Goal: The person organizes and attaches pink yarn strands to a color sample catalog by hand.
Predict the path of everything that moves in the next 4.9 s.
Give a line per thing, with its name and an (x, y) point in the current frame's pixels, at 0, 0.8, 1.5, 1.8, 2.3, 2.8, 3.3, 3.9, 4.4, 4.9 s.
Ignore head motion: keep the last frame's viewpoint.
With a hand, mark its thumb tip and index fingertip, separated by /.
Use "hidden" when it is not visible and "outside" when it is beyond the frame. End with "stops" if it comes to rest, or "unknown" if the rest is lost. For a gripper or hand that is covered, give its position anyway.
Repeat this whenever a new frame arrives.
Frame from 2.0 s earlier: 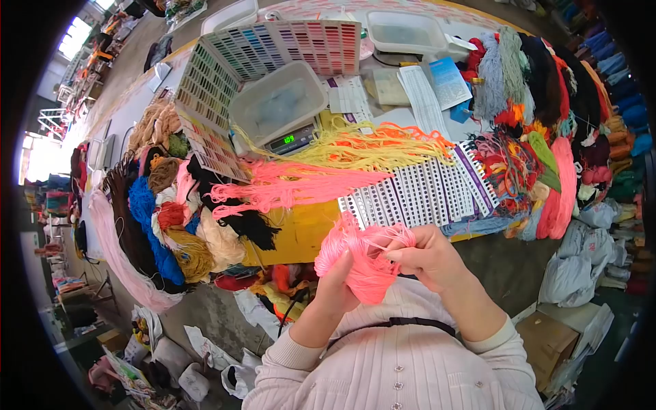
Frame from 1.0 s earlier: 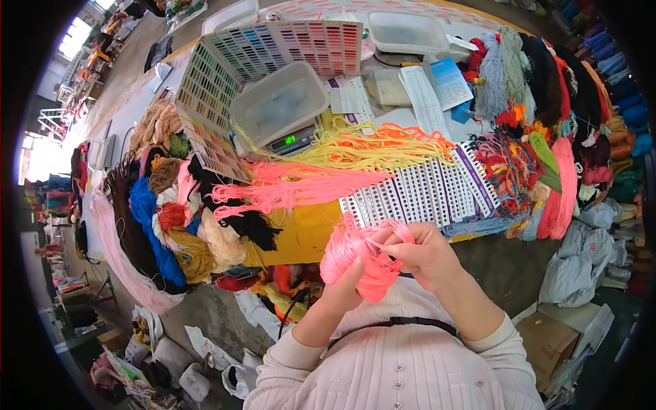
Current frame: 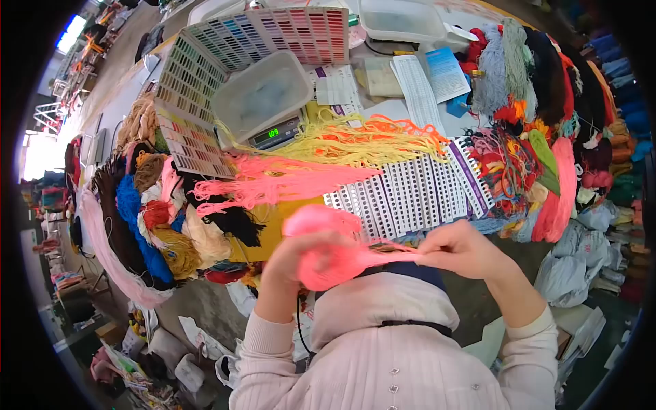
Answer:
pink yarn skein: (324, 246) (340, 199) (363, 185) (357, 171) (363, 177) (366, 169) (375, 175) (373, 170) (355, 176) (366, 178)
thin bunch of pink yarn strands: (395, 256) (464, 154) (462, 162) (453, 169) (449, 172) (447, 175) (448, 175) (413, 155) (383, 181) (315, 186)
left hand: (323, 226)/(328, 231) (339, 179)/(345, 180) (393, 179)/(395, 183) (381, 158)/(382, 162) (392, 171)/(395, 175) (387, 165)/(389, 164) (398, 172)/(400, 172) (392, 163)/(395, 167) (339, 156)/(346, 158) (388, 171)/(386, 171)
right hand: (424, 254)/(423, 258) (442, 152)/(441, 153) (424, 167)/(425, 164) (401, 175)/(404, 167) (399, 180)/(399, 164) (401, 175)/(402, 162) (403, 168)/(404, 161) (429, 148)/(426, 141) (400, 168)/(399, 164) (398, 168)/(395, 161)

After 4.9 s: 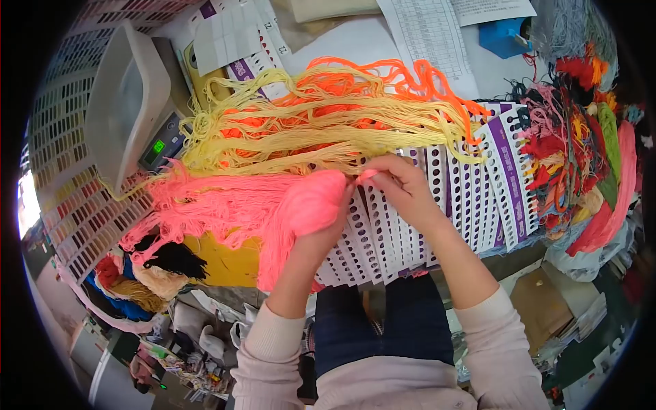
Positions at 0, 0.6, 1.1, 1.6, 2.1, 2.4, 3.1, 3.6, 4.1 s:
pink yarn skein: (306, 210) (199, 355) outside outside outside outside stops
thin bunch of pink yarn strands: (251, 190) (227, 187) (227, 187) hidden hidden hidden hidden hidden hidden
left hand: (351, 188)/(348, 184) (175, 345)/(182, 319) outside outside outside outside outside unknown
right hand: (371, 185)/(363, 171) (345, 240)/(340, 212) outside outside outside unknown

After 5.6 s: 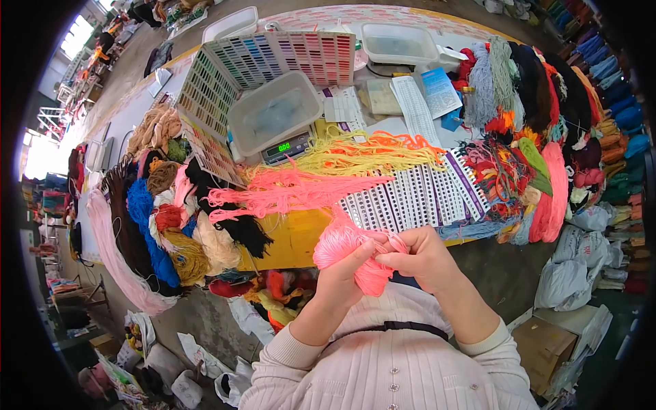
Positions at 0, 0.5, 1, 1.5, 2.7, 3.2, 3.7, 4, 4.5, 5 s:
pink yarn skein: (352, 256) (357, 254) (358, 253) (359, 248) (366, 191) (373, 185) (379, 171) (384, 180) (346, 188) (349, 187)
thin bunch of pink yarn strands: hidden hidden hidden (408, 248) (450, 159) (449, 163) (449, 165) (450, 169) (362, 171) (361, 172)
left hand: (365, 244)/(380, 236) (349, 239)/(387, 231) (369, 245)/(378, 229) (383, 241)/(390, 245) (401, 179)/(399, 181) (403, 178)/(404, 182) (396, 170)/(398, 171) (406, 178)/(404, 179) (324, 160)/(329, 164) (322, 162)/(329, 172)
right hand: (383, 254)/(385, 261) (384, 253)/(381, 255) (392, 247)/(383, 242) (413, 260)/(413, 264) (409, 178)/(412, 172) (409, 186)/(408, 173) (409, 178)/(410, 170) (410, 178)/(410, 170) (402, 178)/(402, 166) (402, 183)/(402, 170)

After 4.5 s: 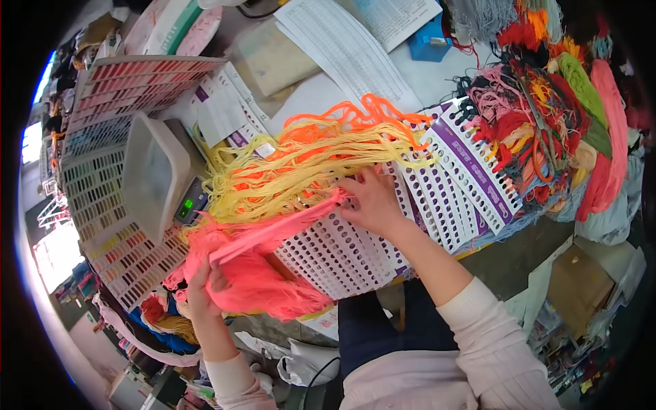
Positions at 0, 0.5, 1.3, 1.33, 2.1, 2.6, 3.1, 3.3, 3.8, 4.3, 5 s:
pink yarn skein: (251, 282) (247, 295) (218, 398) (217, 403) outside outside outside outside outside outside outside
thin bunch of pink yarn strands: (272, 230) (265, 240) (163, 343) (163, 343) hidden hidden hidden hidden hidden hidden hidden
left hand: (202, 261)/(212, 262) (194, 283)/(208, 294) (210, 404)/(231, 381) (208, 408)/(229, 386) outside outside outside outside outside outside outside
right hand: (346, 210)/(342, 186) (353, 211)/(347, 187) (240, 406)/(240, 407) outside outside outside outside outside outside outside outside

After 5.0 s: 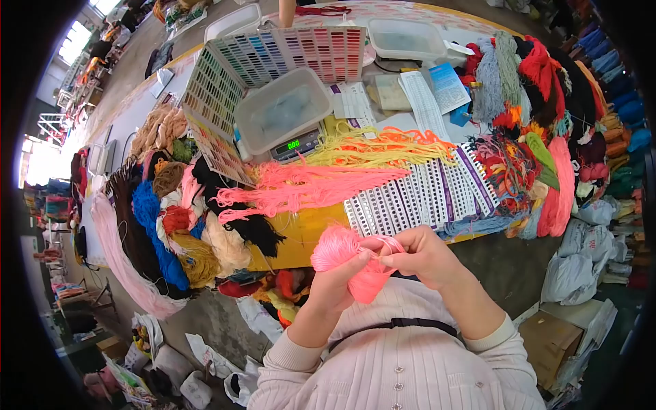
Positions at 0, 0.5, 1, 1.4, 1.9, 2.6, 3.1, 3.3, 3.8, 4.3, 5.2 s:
pink yarn skein: (351, 259) (355, 264) (361, 264) (356, 262) (359, 258) (308, 257) (371, 189) (382, 183) (389, 179) (397, 166) (357, 187)
thin bunch of pink yarn strands: hidden hidden hidden hidden (402, 245) (461, 197) (473, 152) (467, 154) (463, 157) (464, 157) (376, 170)
left hand: (361, 254)/(375, 241) (357, 248)/(384, 241) (369, 261)/(392, 234) (368, 258)/(378, 240) (363, 245)/(379, 236) (245, 266)/(247, 258) (399, 177)/(401, 177) (418, 173)/(417, 174) (421, 172)/(421, 174) (413, 165)/(415, 166) (328, 154)/(336, 153)
right hand: (385, 260)/(384, 263) (393, 257)/(399, 265) (386, 259)/(386, 264) (390, 258)/(384, 258) (404, 257)/(399, 261) (547, 171)/(547, 174) (436, 168)/(436, 166) (427, 172)/(429, 164) (428, 178)/(426, 165) (427, 172)/(427, 163) (421, 175)/(421, 163)

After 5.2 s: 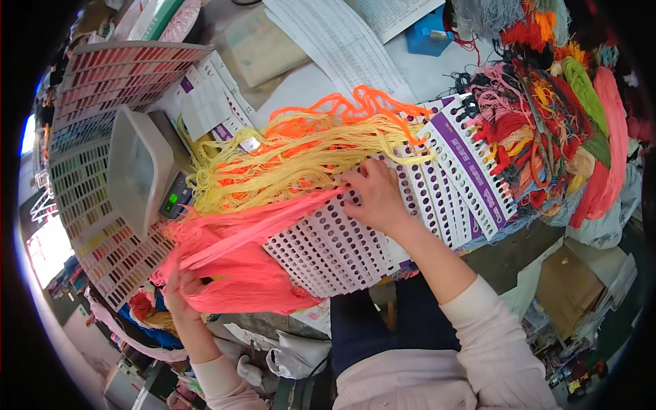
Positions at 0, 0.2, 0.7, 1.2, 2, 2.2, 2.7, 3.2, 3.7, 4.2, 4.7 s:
pink yarn skein: (234, 284) (205, 291) (237, 388) outside outside outside outside outside outside outside outside
thin bunch of pink yarn strands: (261, 228) (227, 226) (160, 326) hidden hidden hidden hidden hidden hidden hidden hidden
left hand: (174, 263)/(182, 252) (137, 279)/(144, 268) (224, 389)/(257, 357) outside outside outside outside outside outside outside outside
right hand: (351, 206)/(346, 180) (348, 202)/(344, 176) (266, 379)/(269, 378) outside outside outside outside outside outside outside outside

